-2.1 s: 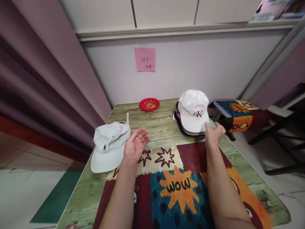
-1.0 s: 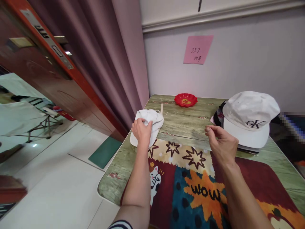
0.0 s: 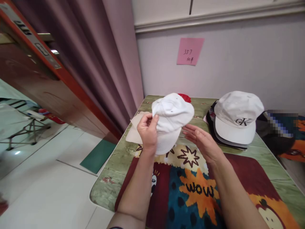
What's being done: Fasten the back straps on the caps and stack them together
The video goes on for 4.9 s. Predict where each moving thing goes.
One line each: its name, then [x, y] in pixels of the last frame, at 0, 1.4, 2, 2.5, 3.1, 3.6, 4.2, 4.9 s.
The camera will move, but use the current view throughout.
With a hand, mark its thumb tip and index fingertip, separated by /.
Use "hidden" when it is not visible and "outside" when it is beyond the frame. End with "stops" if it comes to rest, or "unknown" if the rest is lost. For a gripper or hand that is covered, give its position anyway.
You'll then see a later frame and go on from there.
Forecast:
white cap with navy polo logo: [171, 120] [191, 145] [194, 144] [192, 131] [189, 143] [189, 145] [188, 142] [189, 142]
left hand: [157, 115]/[155, 117] [168, 122]/[185, 122] [173, 117]/[185, 121] [178, 129]/[178, 124] [182, 135]/[184, 132] [189, 139]/[193, 136] [184, 133]/[188, 136] [185, 134]/[184, 131]
right hand: [194, 129]/[186, 126] [229, 121]/[206, 118] [226, 120]/[215, 118] [215, 131]/[214, 127] [198, 136]/[201, 146] [195, 147]/[195, 149] [202, 129]/[202, 134] [202, 127]/[201, 134]

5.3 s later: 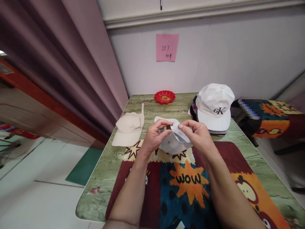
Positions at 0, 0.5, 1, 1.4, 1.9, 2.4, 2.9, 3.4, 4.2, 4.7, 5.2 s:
left hand: [173, 131]/[172, 125] [174, 130]/[172, 125] [173, 132]/[170, 126] [172, 132]/[171, 126] [172, 134]/[173, 128] [172, 135]/[174, 131] [171, 136]/[174, 133] [170, 135]/[171, 131] [170, 136]/[172, 132] [171, 136]/[173, 133] [172, 137]/[174, 134]
right hand: [178, 126]/[180, 131] [178, 126]/[180, 132] [177, 127]/[178, 133] [176, 128]/[178, 134] [176, 131]/[179, 137] [175, 132]/[179, 138] [174, 132]/[177, 138] [176, 133]/[178, 138] [174, 133]/[176, 137] stops

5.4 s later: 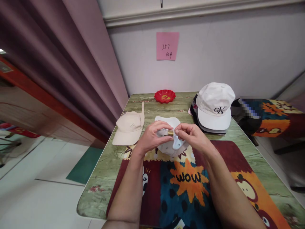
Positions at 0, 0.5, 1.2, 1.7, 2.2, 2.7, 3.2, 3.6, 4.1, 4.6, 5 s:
white cap with navy polo logo: [173, 139] [170, 138] [168, 139] [168, 139] [168, 139] [168, 139] [169, 139] [170, 138] [173, 125] [172, 132] [176, 138]
left hand: [174, 137]/[173, 130] [166, 131]/[165, 135] [163, 138]/[162, 137] [162, 139]/[162, 136] [162, 140]/[162, 137] [162, 139]/[162, 137] [152, 127]/[155, 127] [150, 136]/[157, 132] [152, 126]/[153, 122] [150, 116]/[160, 112] [142, 118]/[160, 112]
right hand: [174, 131]/[176, 137] [179, 130]/[175, 134] [173, 138]/[174, 139] [173, 137]/[175, 139] [173, 138]/[175, 140] [173, 139]/[175, 140] [188, 129]/[182, 128] [185, 135]/[178, 129] [191, 120]/[190, 127] [193, 115]/[184, 113] [201, 114]/[181, 114]

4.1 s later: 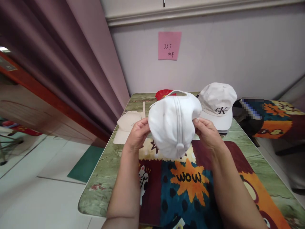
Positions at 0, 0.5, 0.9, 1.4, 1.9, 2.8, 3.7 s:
white cap with navy polo logo: [174, 125] [174, 131] [177, 137] [187, 133] [154, 116] [213, 103] [217, 106]
left hand: [153, 125]/[155, 122] [151, 115]/[162, 112] [143, 117]/[161, 112] [166, 117]/[178, 121] [139, 113]/[142, 111] [169, 131]/[167, 135] [171, 150]/[171, 151]
right hand: [192, 120]/[191, 127] [195, 115]/[185, 113] [202, 114]/[183, 113] [210, 111]/[188, 109] [174, 123]/[172, 120] [221, 112]/[222, 114] [231, 119]/[244, 121]

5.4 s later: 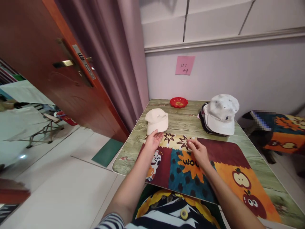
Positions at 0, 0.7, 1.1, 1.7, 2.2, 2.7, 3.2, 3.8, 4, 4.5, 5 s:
beige baseball cap: [157, 122] [185, 138] [187, 128] [185, 130] [185, 129] [193, 123] stops
left hand: [157, 131]/[157, 129] [162, 126]/[172, 132] [173, 112]/[174, 112] [178, 127]/[174, 123] [178, 127]/[179, 124] [179, 122]/[177, 118] [184, 121]/[182, 117] [182, 123]/[182, 119] [182, 123]/[183, 119] [182, 124]/[184, 121] [181, 126]/[184, 122]
right hand: [189, 142]/[187, 141] [197, 131]/[191, 131] [203, 121]/[200, 116] [193, 125]/[193, 132] [185, 124]/[187, 126] [195, 114]/[195, 118] [195, 117]/[195, 120] [189, 119]/[190, 123] [189, 121]/[190, 125] [188, 120]/[189, 124] [191, 122]/[191, 125]

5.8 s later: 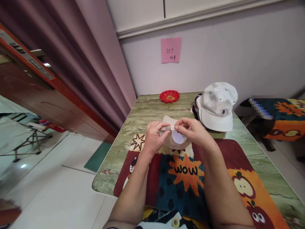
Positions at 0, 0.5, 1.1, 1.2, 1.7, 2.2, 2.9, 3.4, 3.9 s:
left hand: [169, 131]/[170, 127] [169, 130]/[169, 126] [169, 129]/[170, 128] [169, 129]/[169, 129] [163, 123]/[161, 128] [167, 130]/[166, 132] [169, 130]/[169, 132] [166, 129]/[165, 131] [155, 125]/[158, 123]
right hand: [175, 127]/[176, 130] [179, 132]/[177, 127] [183, 135]/[181, 136] [183, 135]/[181, 135] [181, 125]/[178, 126] [175, 130]/[175, 133] [173, 130]/[174, 135] [182, 129]/[180, 130] [196, 130]/[189, 127]

